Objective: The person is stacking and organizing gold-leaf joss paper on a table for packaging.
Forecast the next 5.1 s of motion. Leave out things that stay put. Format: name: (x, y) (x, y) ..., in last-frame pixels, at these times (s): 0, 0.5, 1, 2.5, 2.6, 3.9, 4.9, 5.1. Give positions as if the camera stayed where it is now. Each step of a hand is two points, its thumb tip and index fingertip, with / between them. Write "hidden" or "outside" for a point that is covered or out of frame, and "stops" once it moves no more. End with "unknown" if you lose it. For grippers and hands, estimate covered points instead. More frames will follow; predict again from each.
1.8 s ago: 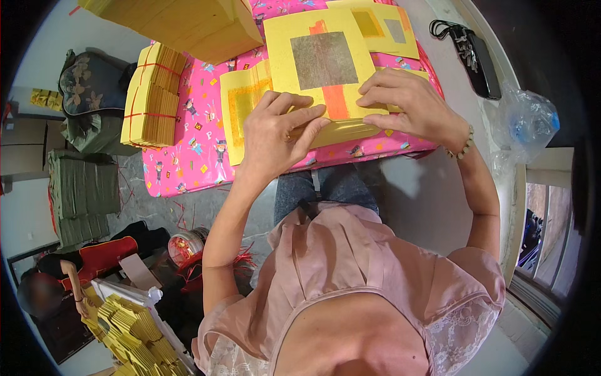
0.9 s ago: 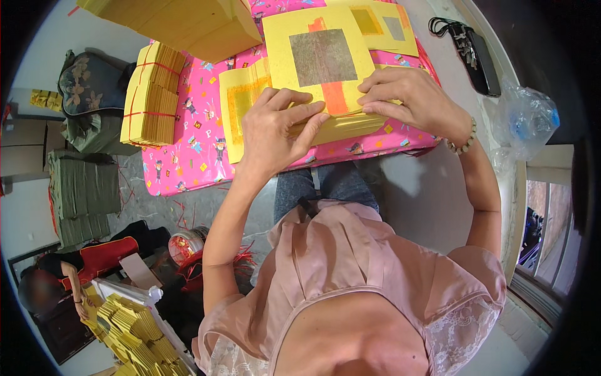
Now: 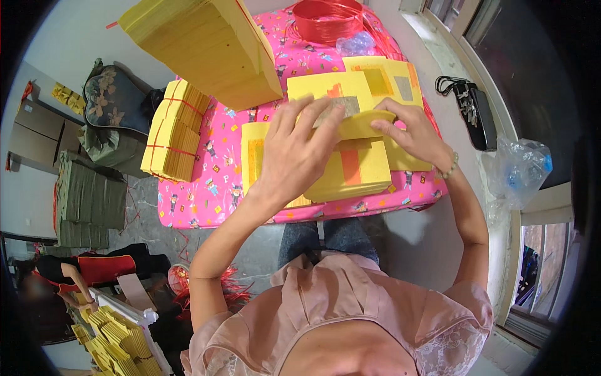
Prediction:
yellow joss paper sheaf with foil square: (333, 111) (330, 86) (327, 82) (329, 86) (329, 87) (427, 120) (406, 149) (408, 149)
left hand: (333, 139)/(339, 116) (348, 138)/(345, 92) (350, 138)/(344, 94) (343, 137)/(341, 96) (343, 136)/(339, 95) (403, 212)/(434, 191) (405, 202)/(395, 171) (407, 205)/(400, 172)
right hand: (373, 128)/(375, 116) (354, 76)/(362, 75) (328, 79)/(328, 78) (351, 146)/(344, 112) (352, 143)/(344, 110) (444, 123)/(430, 113) (416, 154)/(423, 151) (417, 154)/(424, 152)

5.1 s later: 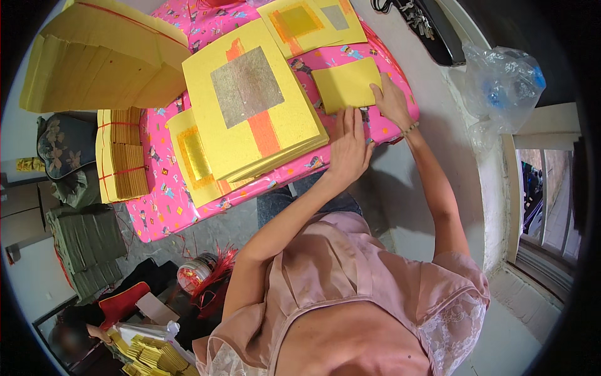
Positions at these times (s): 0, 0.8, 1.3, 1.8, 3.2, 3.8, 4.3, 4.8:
yellow joss paper sheaf with foil square: (247, 90) (247, 90) (247, 90) (232, 101) (214, 83) (227, 58) stops
left hand: (373, 144)/(354, 110) (372, 135)/(352, 104) (374, 161)/(367, 127) (259, 164)/(246, 145) (226, 122)/(218, 101) (264, 95)/(237, 50) (266, 98)/(242, 53) (269, 101)/(244, 53)
right hand: (371, 84)/(379, 80) (359, 98)/(355, 76) (365, 87)/(360, 67) (310, 141)/(295, 113) (274, 66)/(271, 54) (250, 25)/(257, 18) (225, 43)/(225, 43) (226, 44)/(226, 42)

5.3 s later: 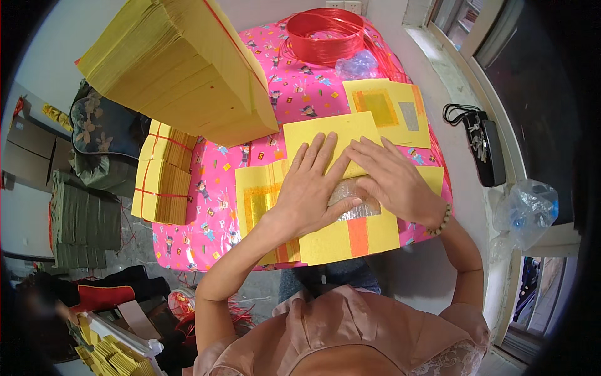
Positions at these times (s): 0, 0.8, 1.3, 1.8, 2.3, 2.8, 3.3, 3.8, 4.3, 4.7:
yellow joss paper sheaf with foil square: (333, 146) (333, 143) (330, 141) (331, 131) (400, 144) (409, 177) (404, 179) (405, 181) stops
left hand: (359, 200)/(348, 148) (353, 203)/(348, 147) (341, 210)/(341, 153) (329, 167)/(343, 139) (403, 190)/(425, 161) (410, 246)/(410, 215) (408, 234)/(404, 207) (412, 227)/(406, 198) (412, 231)/(404, 197) (413, 232)/(405, 198)
right hand: (363, 179)/(354, 154) (359, 216)/(350, 168) (362, 203)/(350, 165) (363, 165)/(361, 148) (446, 162)/(431, 152) (434, 182)/(430, 174) (428, 184)/(429, 178) (428, 187)/(431, 179) (414, 192)/(420, 170) unknown

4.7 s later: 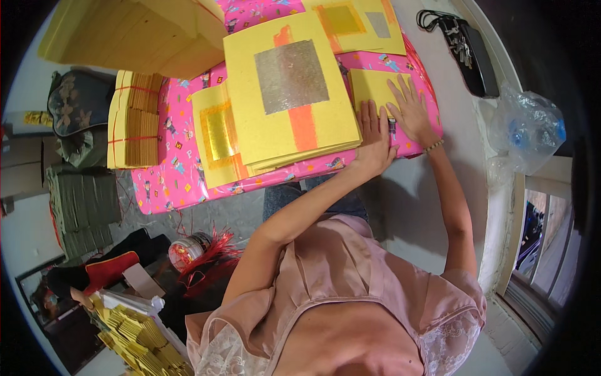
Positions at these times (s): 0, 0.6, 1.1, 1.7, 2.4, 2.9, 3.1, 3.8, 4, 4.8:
yellow joss paper sheaf with foil square: (291, 79) (291, 79) (291, 82) (292, 84) (287, 76) (276, 40) (284, 42) (293, 51) (286, 48) (279, 42)
left hand: (398, 147)/(383, 108) (310, 162)/(305, 144) (288, 147)/(286, 134) (289, 143)/(284, 137) (283, 127)/(284, 115) (308, 98)/(294, 43) (307, 88)/(288, 36) unknown

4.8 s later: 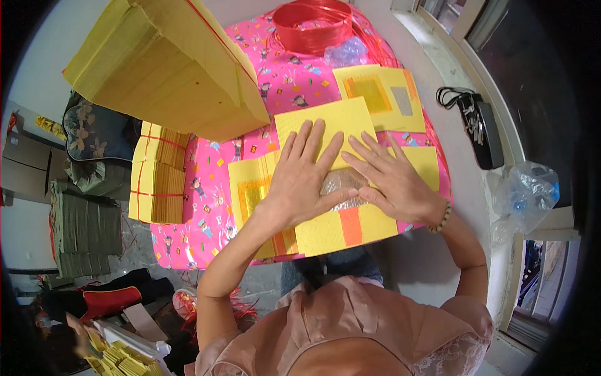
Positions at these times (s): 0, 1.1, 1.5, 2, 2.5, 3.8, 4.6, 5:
yellow joss paper sheaf with foil square: (326, 132) (335, 141) (366, 123) (431, 165) (415, 175) (413, 179) stops
yellow joss paper sheaf with foil square: (344, 198) (344, 198) (344, 198) (344, 198) (344, 198) (344, 198) (342, 187) (341, 186)
left hand: (351, 191)/(338, 134) (333, 166)/(337, 128) (343, 134)/(365, 107) (412, 246)/(428, 220) (403, 225)/(403, 192) (413, 233)/(413, 201) (331, 237)/(330, 226) (331, 235)/(329, 227)
right hand: (360, 191)/(349, 155) (358, 152)/(351, 136) (403, 116)/(400, 102) (444, 163)/(437, 155) (421, 171)/(421, 164) (413, 175)/(417, 152) (377, 227)/(377, 213) (376, 219)/(377, 214)

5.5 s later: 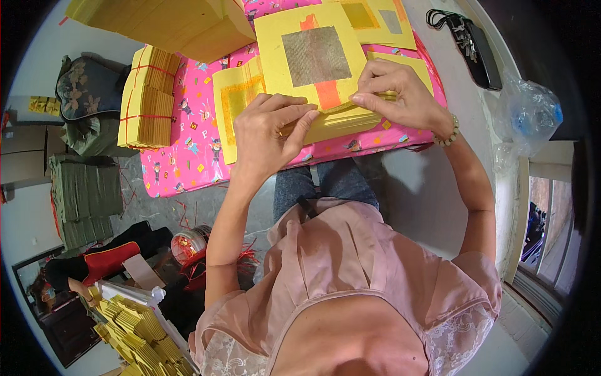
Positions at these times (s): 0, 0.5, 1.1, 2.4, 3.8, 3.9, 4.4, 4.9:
yellow joss paper sheaf with foil square: (316, 58) (317, 58) (307, 41) (308, 32) (300, 26) (301, 27) (300, 26) (307, 21)
left hand: (311, 115)/(309, 108) (311, 114)/(309, 108) (308, 81)/(312, 54) (337, 76)/(322, 31) (338, 88)/(318, 38) (333, 88)/(316, 35) (321, 66)/(311, 31) (303, 53)/(312, 19)
right hand: (359, 101)/(364, 100) (359, 101)/(365, 100) (354, 61)/(352, 46) (299, 17)/(301, 14) (344, 72)/(329, 42) (346, 72)/(330, 42) (333, 54)/(326, 36) (367, 33)/(369, 13)

